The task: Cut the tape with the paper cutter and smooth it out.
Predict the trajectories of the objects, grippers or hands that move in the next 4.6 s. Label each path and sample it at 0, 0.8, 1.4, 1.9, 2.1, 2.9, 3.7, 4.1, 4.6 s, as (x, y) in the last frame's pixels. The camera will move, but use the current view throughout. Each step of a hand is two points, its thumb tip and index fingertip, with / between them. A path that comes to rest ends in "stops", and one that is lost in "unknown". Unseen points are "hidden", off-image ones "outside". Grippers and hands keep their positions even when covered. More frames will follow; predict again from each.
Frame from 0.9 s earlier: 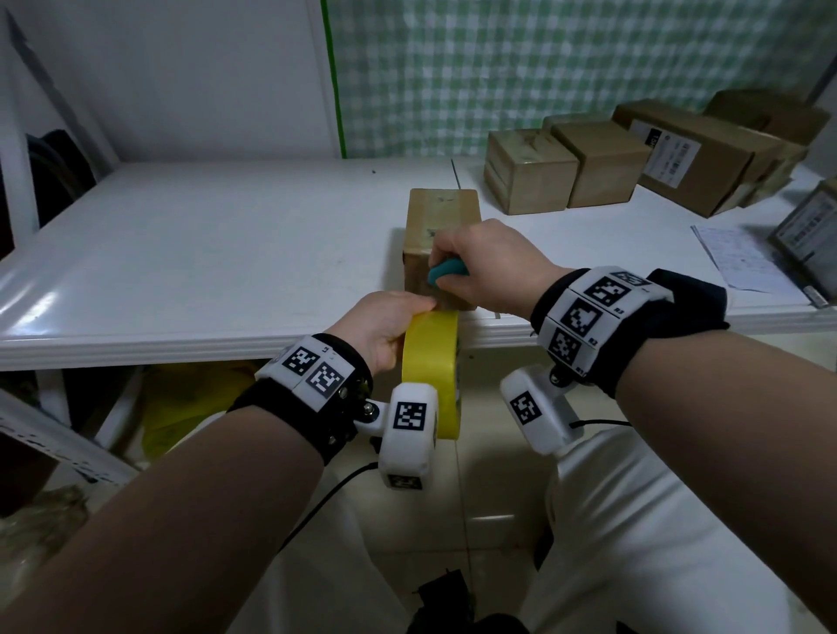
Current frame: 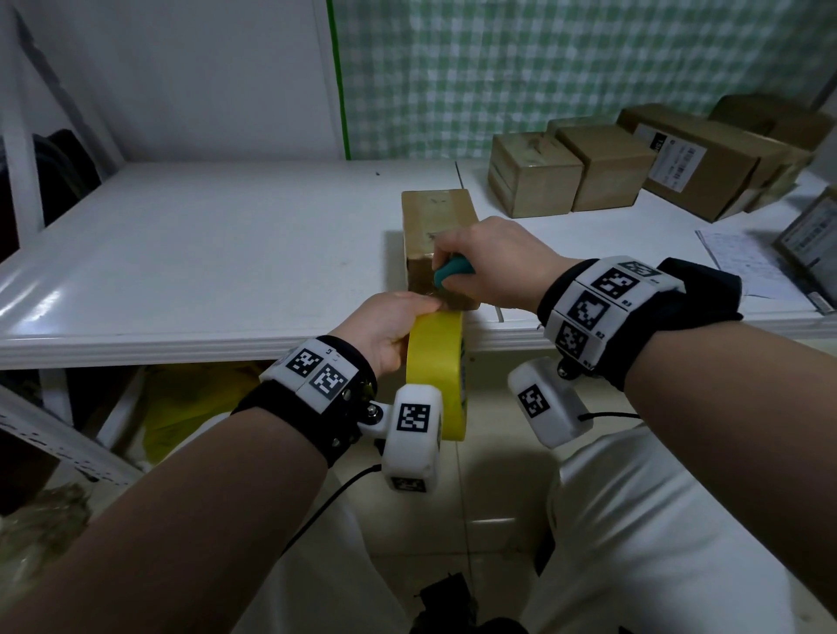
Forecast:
yellow tape roll: (435, 371) (429, 372) (406, 376) (397, 370) (397, 364) (384, 329) (311, 277) (329, 286) (329, 286)
small teal paper cutter: (452, 269) (459, 268) (467, 258) (451, 264) (452, 262) (458, 272) (480, 232) (449, 220) (359, 232)
left hand: (443, 306)/(446, 307) (439, 308)/(441, 310) (422, 313)/(425, 315) (417, 309)/(418, 303) (422, 304)/(423, 298) (419, 295)/(407, 238) (356, 259)/(352, 234) (386, 207)/(388, 203) (351, 234)/(346, 229)
right hand: (448, 275)/(436, 265) (458, 276)/(447, 268) (458, 274)/(452, 278) (417, 295)/(416, 279) (414, 287)/(415, 275) (415, 264)/(433, 267) (489, 228)/(475, 212) (441, 221)/(447, 194) (393, 216)/(393, 197)

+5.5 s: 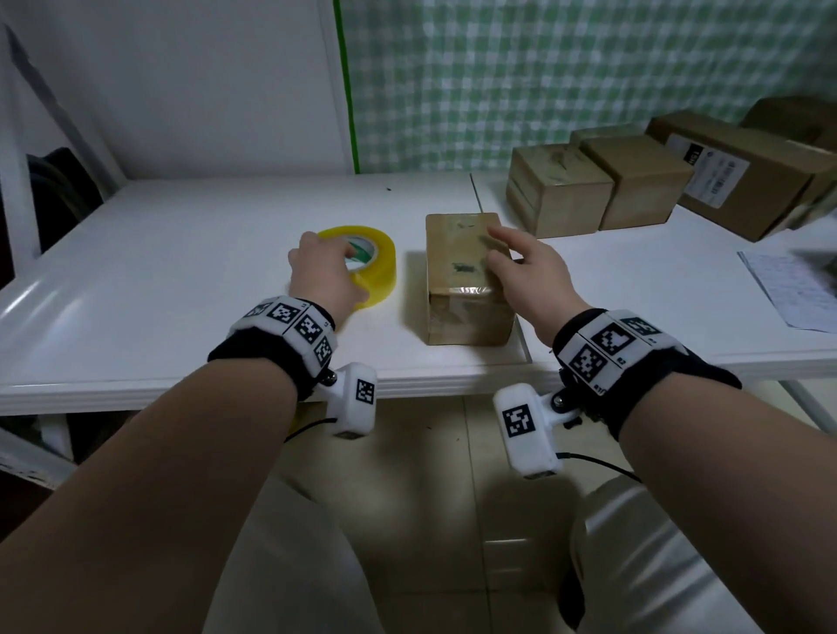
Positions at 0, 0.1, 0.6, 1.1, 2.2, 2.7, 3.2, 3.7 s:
small taped cardboard box: (467, 278) (467, 278) (470, 277) (475, 278) (480, 274) (530, 288) (512, 281) (539, 188)
yellow tape roll: (353, 265) (354, 254) (349, 242) stops
left hand: (362, 288)/(350, 253) (354, 270)/(350, 243) (496, 295)/(495, 248) (493, 320)/(488, 249) (470, 246)/(429, 207) (520, 285)/(527, 209) (495, 315)/(454, 220) (513, 224)/(501, 209)
right hand: (486, 252)/(481, 228) (484, 253)/(479, 232) (496, 255)/(484, 234) (489, 255)/(480, 237) (497, 260)/(512, 226) (523, 213)/(509, 196) (531, 194)/(506, 209) (537, 197)/(520, 219)

